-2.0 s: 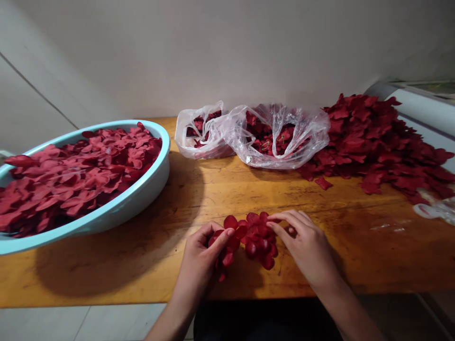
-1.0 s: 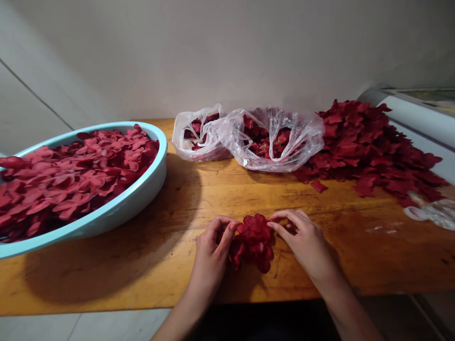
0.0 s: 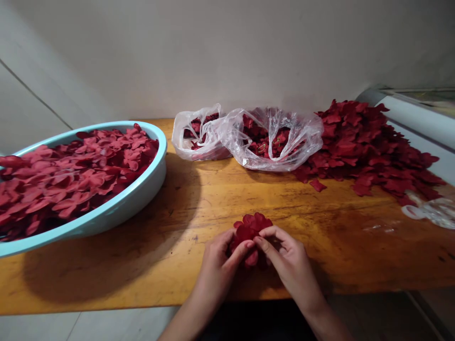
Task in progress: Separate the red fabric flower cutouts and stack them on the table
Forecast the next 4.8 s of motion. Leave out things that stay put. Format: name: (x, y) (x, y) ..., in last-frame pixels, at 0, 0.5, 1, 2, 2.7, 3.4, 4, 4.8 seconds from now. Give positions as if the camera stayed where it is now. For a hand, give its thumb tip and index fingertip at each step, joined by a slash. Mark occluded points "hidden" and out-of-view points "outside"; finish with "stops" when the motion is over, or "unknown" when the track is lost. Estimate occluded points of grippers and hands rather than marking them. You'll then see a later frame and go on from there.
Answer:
left hand: (251, 240)/(249, 251) (250, 239)/(243, 254) (243, 234)/(232, 255) (238, 230)/(226, 254) (234, 220)/(235, 224) (199, 207)/(220, 216) (254, 231)/(261, 234) (234, 230)/(247, 230)
right hand: (257, 238)/(257, 244) (254, 240)/(259, 246) (266, 231)/(274, 211) (268, 231)/(268, 222) (241, 239)/(237, 231) (260, 226)/(259, 222) (261, 232)/(266, 231) (269, 226)/(264, 229)

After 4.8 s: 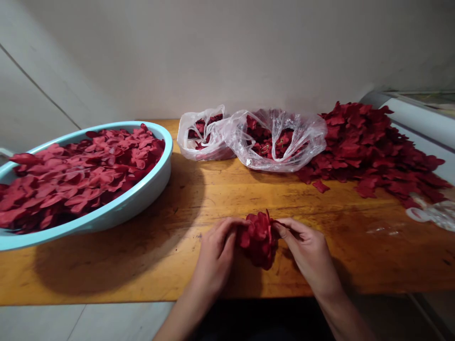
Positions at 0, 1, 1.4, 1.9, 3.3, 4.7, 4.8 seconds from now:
bunch of red fabric flower cutouts: hidden hidden hidden hidden (194, 217) (184, 273) (178, 270)
left hand: (238, 228)/(251, 228) (243, 228)/(235, 255) (231, 224)/(221, 214) (254, 231)/(252, 244) (200, 224)/(196, 230) (178, 281)/(185, 290) (170, 279)/(181, 276)
right hand: (272, 225)/(268, 228) (271, 223)/(267, 224) (280, 224)/(282, 226) (262, 239)/(265, 235) (277, 221)/(275, 218) unknown

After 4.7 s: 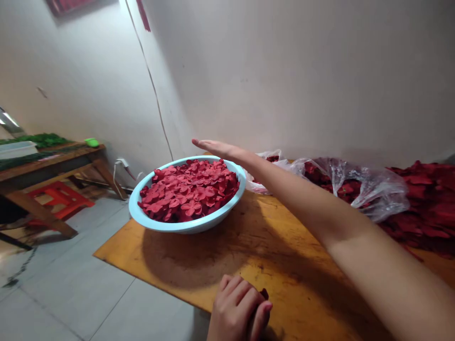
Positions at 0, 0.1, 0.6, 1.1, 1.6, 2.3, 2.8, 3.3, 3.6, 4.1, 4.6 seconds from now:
bunch of red fabric flower cutouts: (264, 296) (263, 290) (313, 308) (339, 303) (329, 314) (334, 314) (329, 303) (324, 311) (329, 291) (331, 298) (333, 290)
left hand: (260, 302)/(264, 315) (259, 295)/(266, 297) (304, 289)/(314, 297) (338, 298)/(339, 305) (324, 296)/(329, 302) (328, 292)/(330, 292) (324, 292)/(326, 302) (325, 288)/(324, 293) (325, 290)/(321, 282) (325, 286)/(319, 302) (316, 283)/(321, 291)

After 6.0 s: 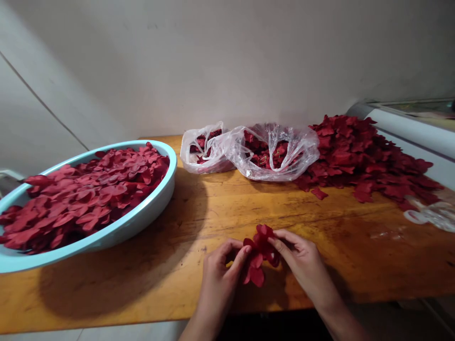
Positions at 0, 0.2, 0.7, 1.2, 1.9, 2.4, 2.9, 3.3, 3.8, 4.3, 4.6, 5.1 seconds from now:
bunch of red fabric flower cutouts: (259, 254) (258, 251) (264, 253) (269, 246) (273, 239) (273, 241) (274, 241) (273, 242) (274, 242) (272, 245) (278, 244) (271, 243)
left hand: (250, 248)/(251, 255) (243, 245)/(245, 252) (250, 248)/(250, 240) (257, 240)/(252, 239) (275, 249)/(275, 247) (268, 241)/(263, 259) (253, 238)/(247, 251) (269, 249)/(266, 232) (272, 236)/(268, 216) (262, 227)/(262, 217) (275, 243)/(275, 234) (247, 230)/(242, 238)
right hand: (268, 239)/(265, 240) (275, 236)/(275, 222) (273, 239)/(272, 232) (275, 235)/(282, 235) (275, 246)/(277, 251) (279, 239)/(284, 250) (293, 233)/(294, 233) (281, 243)/(288, 248) (278, 237)/(273, 241) (282, 236)/(275, 236) (282, 239)/(275, 236) (292, 237)/(287, 234)

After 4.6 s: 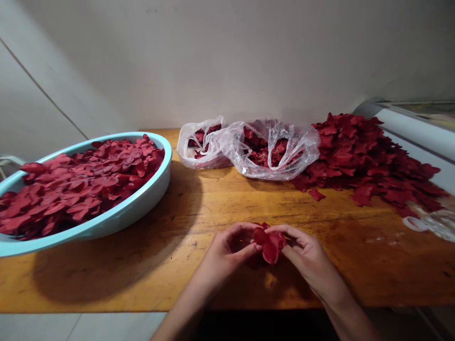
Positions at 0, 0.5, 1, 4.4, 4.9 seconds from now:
left hand: (263, 243)/(264, 234) (235, 228)/(230, 237) (238, 242)/(234, 239) (211, 139)/(207, 134) unknown
right hand: (270, 240)/(265, 236) (282, 238)/(278, 234) (280, 245)/(282, 246) unknown

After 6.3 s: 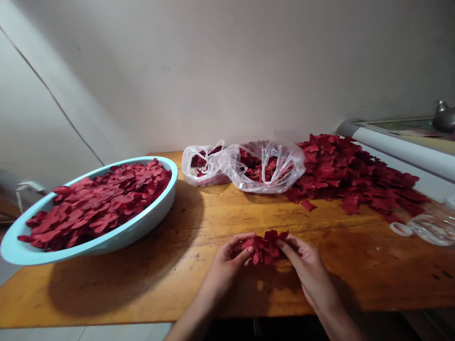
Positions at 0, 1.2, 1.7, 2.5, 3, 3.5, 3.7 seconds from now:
small clump of red fabric flower cutouts: (264, 247) (262, 247) (252, 246) (250, 243) (241, 247) (249, 253) (250, 253)
left hand: (259, 248)/(255, 236) (254, 249)/(255, 234) (244, 245)/(242, 229) (237, 252)/(236, 246) (236, 251)/(244, 248) (254, 260)/(252, 247) (254, 261)/(255, 247)
right hand: (276, 241)/(271, 239) (267, 244)/(265, 250) (271, 238)/(265, 240) (265, 240)/(266, 232) (246, 254)/(247, 241) (258, 250)/(260, 255) (264, 245)/(264, 248)

